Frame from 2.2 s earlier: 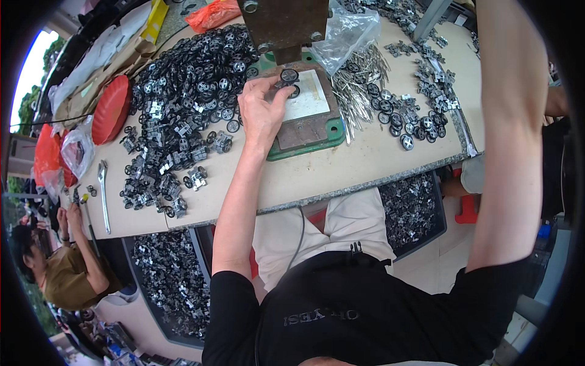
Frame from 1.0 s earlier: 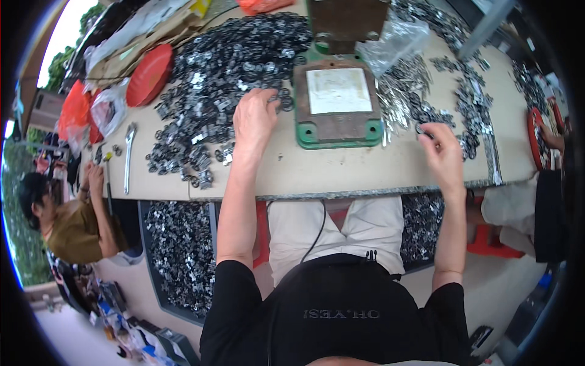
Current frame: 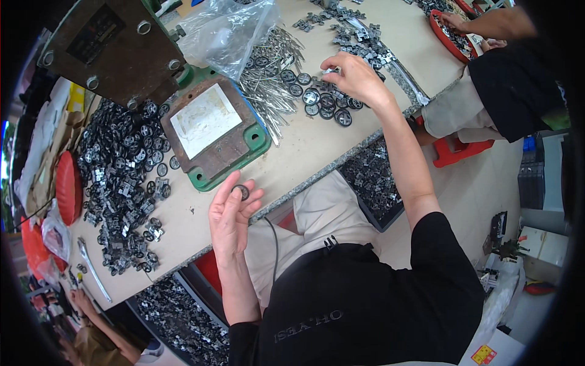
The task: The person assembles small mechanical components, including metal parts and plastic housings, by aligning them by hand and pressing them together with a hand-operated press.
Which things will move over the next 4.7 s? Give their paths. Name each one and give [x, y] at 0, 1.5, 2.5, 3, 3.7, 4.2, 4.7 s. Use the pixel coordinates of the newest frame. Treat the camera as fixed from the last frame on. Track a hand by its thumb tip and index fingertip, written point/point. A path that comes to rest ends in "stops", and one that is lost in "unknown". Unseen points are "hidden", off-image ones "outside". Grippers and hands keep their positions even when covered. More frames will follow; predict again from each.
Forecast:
black spoked toy wheel: [239, 192] [272, 176] [276, 178] [275, 178] [268, 177] stops
small gray gearbox housing: [329, 72] hidden hidden hidden [309, 100] [287, 140] [286, 141]
left hand: [235, 191]/[237, 174] [261, 180]/[268, 161] [266, 182]/[273, 163] [268, 183]/[272, 163] [262, 181]/[266, 163] [264, 181]/[262, 163] [268, 184]/[260, 166]
right hand: [323, 83]/[322, 71] [276, 164]/[272, 158] [283, 169]/[280, 159] [287, 173]/[283, 164] [313, 110]/[314, 93] [297, 148]/[295, 129] [295, 151]/[295, 132]

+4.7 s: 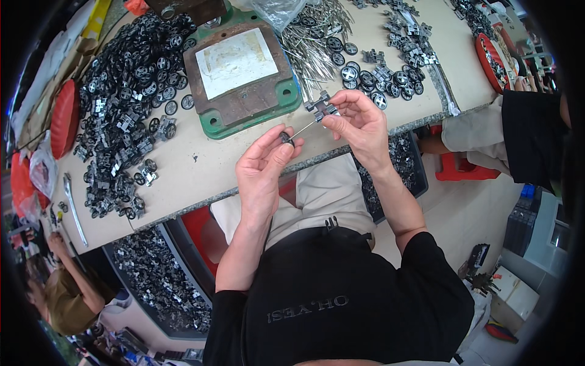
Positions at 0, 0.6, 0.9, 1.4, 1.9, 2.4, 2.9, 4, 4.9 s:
small gray gearbox housing: [320, 106] [318, 108] [318, 108] [320, 110] [321, 112] [318, 116] [319, 114] [318, 116] [315, 122]
right hand: [327, 119]/[331, 100] [326, 118]/[327, 99] [326, 116]/[325, 102] [325, 122]/[328, 102] [322, 127]/[328, 106] [318, 128]/[326, 109] [327, 125]/[327, 106] [326, 130]/[324, 115] [319, 135]/[318, 119]

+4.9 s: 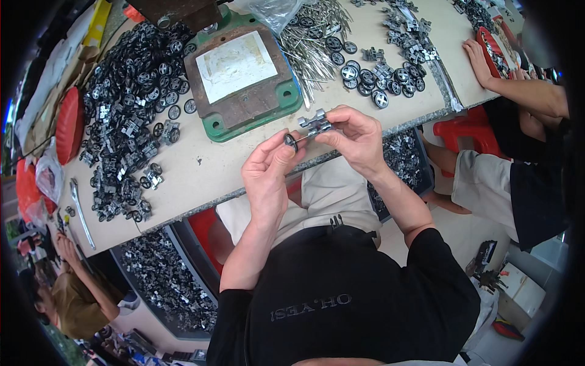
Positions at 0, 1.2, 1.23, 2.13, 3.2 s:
thin metal axle: [305, 137] [310, 128] [311, 128] [316, 131] [317, 134]
small gray gearbox housing: [315, 123] [300, 131] [301, 131] [304, 133] [304, 136]
black spoked toy wheel: [350, 82] [338, 95] [336, 104] [326, 123] [326, 128]
left hand: [290, 150]/[284, 132] [283, 142]/[294, 128] stops
right hand: [320, 135]/[318, 119] [338, 106]/[336, 83] [336, 116]/[334, 92] [327, 145]/[318, 113] [319, 139]/[313, 133]

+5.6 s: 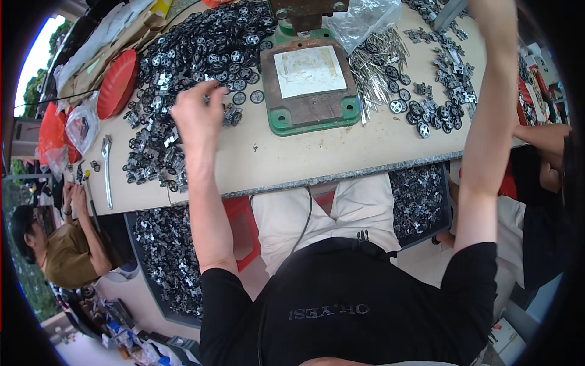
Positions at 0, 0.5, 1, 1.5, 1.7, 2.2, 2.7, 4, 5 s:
black spoked toy wheel: [239, 98] [240, 98] [299, 144] [315, 147] [324, 150] [334, 150] [340, 153] stops
small gray gearbox housing: [423, 90] [423, 90] [423, 90] [423, 90] [423, 90] [423, 90] [423, 90] hidden [379, 132]
black spoked toy wheel: [397, 106] [394, 107] [387, 119] [379, 113] stops
left hand: [224, 89]/[212, 84] [240, 100]/[240, 96] [293, 142]/[299, 127] [308, 146]/[316, 132] [316, 149]/[325, 135] [327, 149]/[336, 135] [331, 150]/[341, 137] [335, 153]/[342, 139] [343, 156]/[345, 138]

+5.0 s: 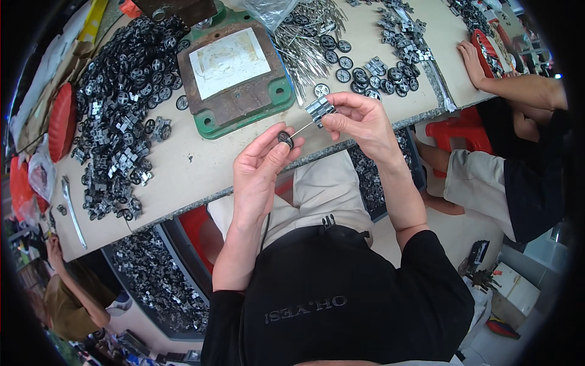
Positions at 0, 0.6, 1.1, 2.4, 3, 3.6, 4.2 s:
black spoked toy wheel: [285, 140] [282, 142] [282, 146] [276, 141] [275, 140] [271, 137] [277, 142]
small gray gearbox housing: [320, 110] [313, 116] [314, 123] [288, 131] [286, 130] [283, 129] [289, 135]
black spoked toy wheel: [322, 91] [322, 91] [322, 91] [315, 120] [305, 117] [305, 117] [311, 125]
left hand: [284, 145]/[284, 124] [285, 149]/[277, 128] [284, 153]/[275, 132] [270, 144]/[275, 125] [273, 144]/[274, 126] [271, 144]/[270, 123] [282, 151]/[277, 126]
right hand: [327, 116]/[320, 101] [319, 123]/[314, 108] [315, 132]/[310, 123] [316, 127]/[308, 114] [313, 125]/[303, 112] [310, 132]/[306, 112] [311, 131]/[307, 126]

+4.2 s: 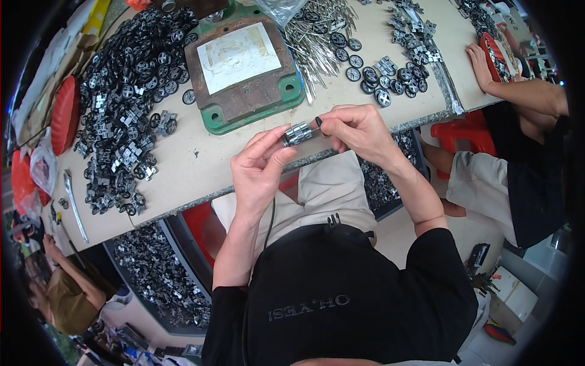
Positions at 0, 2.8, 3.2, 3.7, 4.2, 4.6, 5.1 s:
black spoked toy wheel: [188, 97] [188, 97] [191, 98] [196, 120] [287, 138] [291, 138] [290, 131]
thin metal axle: hidden hidden hidden hidden hidden [320, 52] [299, 124]
left hand: [290, 149]/[285, 124] [167, 89]/[160, 77] [184, 100]/[184, 90] [187, 127]/[185, 105] [271, 139]/[279, 120] [277, 141]/[291, 120] [278, 127]/[287, 118]

